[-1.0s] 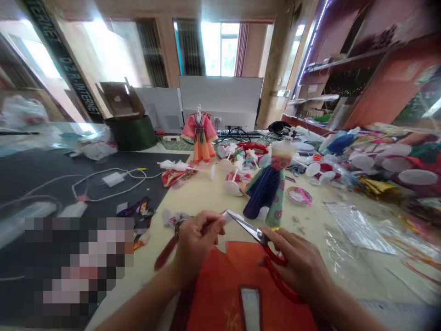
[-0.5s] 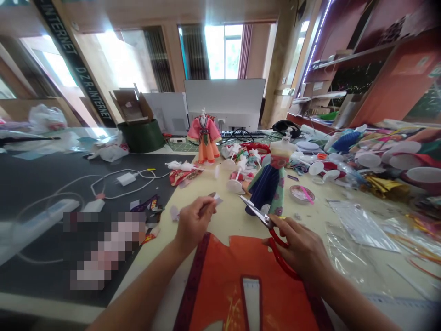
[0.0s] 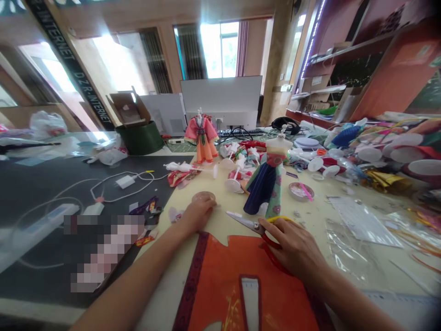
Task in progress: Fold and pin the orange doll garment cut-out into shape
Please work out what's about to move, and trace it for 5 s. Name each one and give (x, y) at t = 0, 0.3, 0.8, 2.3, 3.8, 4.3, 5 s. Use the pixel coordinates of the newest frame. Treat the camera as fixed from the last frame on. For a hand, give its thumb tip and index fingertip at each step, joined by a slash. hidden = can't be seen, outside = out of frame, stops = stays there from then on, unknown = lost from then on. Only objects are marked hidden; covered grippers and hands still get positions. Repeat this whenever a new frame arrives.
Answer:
scissors with red and yellow handles: (262, 230) (258, 233) (255, 234) (257, 240) outside outside (436, 276)
narrow white tape strip: hidden (234, 226) (233, 229) (232, 233) hidden (225, 219) (230, 227)
narrow white tape strip: hidden (230, 221) (230, 224) (229, 228) hidden (222, 206) (224, 207)
left hand: (211, 207)/(218, 207) (211, 208)/(221, 190) (224, 221)/(224, 226) (230, 227)/(229, 219) unknown
right hand: (267, 238)/(261, 223) (264, 240)/(256, 225) (262, 241)/(254, 227) (264, 243)/(253, 231) outside outside (286, 249)/(277, 244)

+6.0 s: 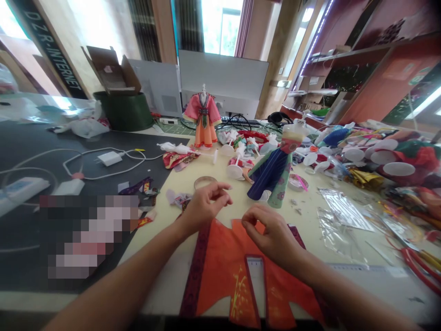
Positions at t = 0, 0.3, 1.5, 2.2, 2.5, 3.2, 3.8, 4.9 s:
narrow white tape strip: (233, 218) (229, 219) (203, 215) (204, 215) (203, 215) (204, 213) (204, 214) hidden
narrow white tape strip: (229, 188) (219, 179) (202, 195) (203, 195) hidden hidden hidden hidden
left hand: (231, 196)/(232, 188) (222, 183)/(222, 179) (196, 200)/(203, 199) (196, 203)/(205, 198) (196, 203)/(205, 198) (198, 206)/(208, 199) (201, 209)/(210, 201) (201, 211)/(209, 201)
right hand: (247, 220)/(248, 228) (235, 227)/(231, 222) (212, 219)/(209, 221) (210, 218)/(213, 221) (208, 216)/(207, 221) (208, 212)/(210, 218) (207, 210)/(206, 218) (210, 209)/(206, 217)

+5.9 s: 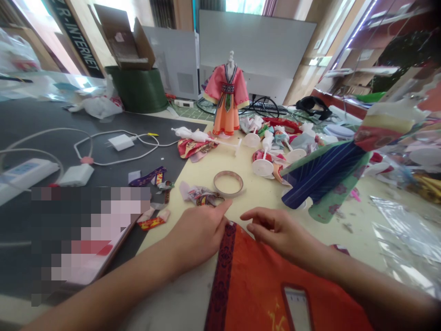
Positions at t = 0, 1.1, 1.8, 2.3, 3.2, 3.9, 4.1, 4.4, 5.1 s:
left hand: (224, 217)/(232, 203) (222, 213)/(234, 202) (227, 258)/(232, 247) (229, 258)/(235, 234) (227, 257)/(234, 230) (226, 254)/(230, 240) (228, 254)/(231, 233) (233, 260)/(230, 233) (236, 265)/(232, 230)
right hand: (249, 222)/(241, 222) (234, 219)/(237, 226) (232, 219)/(237, 225) (232, 218)/(235, 224) (229, 216)/(233, 221) (233, 219)/(236, 224) (234, 220)/(235, 223) (234, 221)/(233, 223) (245, 229)/(240, 226)

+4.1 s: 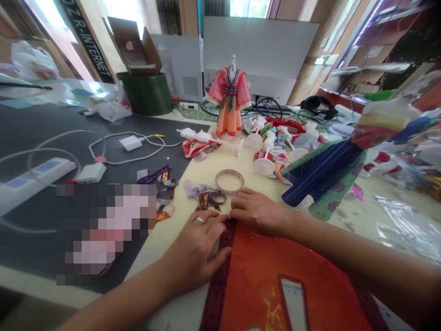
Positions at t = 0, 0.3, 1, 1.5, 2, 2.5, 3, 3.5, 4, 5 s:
orange doll garment cut-out: (285, 279) (285, 279) (286, 280) (288, 283) (294, 297) (309, 306) (318, 321) (303, 307) (292, 287) (290, 287)
narrow white tape strip: hidden hidden hidden hidden hidden hidden (270, 254) hidden hidden (246, 227)
left hand: (228, 246)/(231, 227) (232, 252)/(230, 227) (235, 257)/(233, 225) (235, 254)/(235, 222) (234, 252)/(232, 230) (251, 233)/(249, 230) (269, 251)/(266, 256) (255, 234)/(255, 241) (248, 252)/(248, 250) (248, 251)/(247, 251)
right hand: (235, 216)/(235, 219) (235, 216)/(233, 219) (244, 224)/(240, 222) (257, 225)/(245, 225) (280, 266)/(272, 265) (283, 238)/(275, 238) (288, 256)/(269, 255) (284, 243)/(274, 247) (256, 225)/(253, 231) (255, 226)/(251, 231)

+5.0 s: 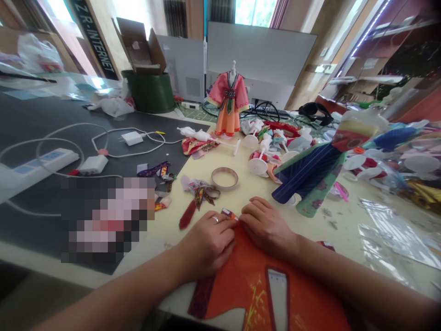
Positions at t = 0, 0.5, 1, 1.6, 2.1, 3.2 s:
orange doll garment cut-out: (271, 272) (271, 273) (272, 273) (272, 275) (272, 276) (263, 263)
left hand: (236, 239)/(236, 240) (235, 240)/(237, 237) (240, 249)/(236, 235) (240, 250)/(237, 233) (240, 249)/(243, 228) (233, 242)/(242, 224)
right hand: (245, 219)/(241, 224) (244, 219)/(242, 225) (243, 219)/(240, 223) (251, 224)/(245, 226) (265, 226)/(256, 223) outside/(425, 320)

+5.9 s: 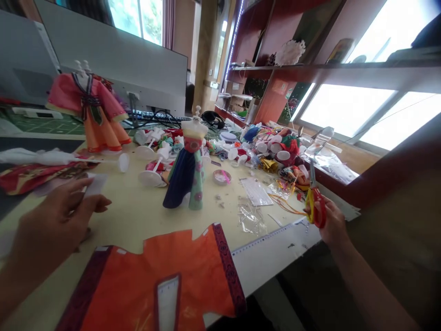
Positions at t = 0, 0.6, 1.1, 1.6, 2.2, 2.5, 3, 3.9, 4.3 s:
scissors with red and yellow handles: (314, 195) (314, 197) (214, 221) (179, 215) (179, 224) (186, 219) (196, 212) (183, 229) (184, 228)
white piece of double-sided tape: hidden (100, 188) (111, 201) (114, 204) (136, 209) (133, 208) (127, 204) (135, 209) (140, 210)
right hand: (314, 200)/(311, 197) (321, 193)/(303, 191) (209, 247)/(212, 207) (174, 242)/(176, 210) (170, 255)/(173, 218) (176, 247)/(179, 213) (187, 230)/(191, 203) (174, 251)/(176, 224) (174, 253)/(176, 225)

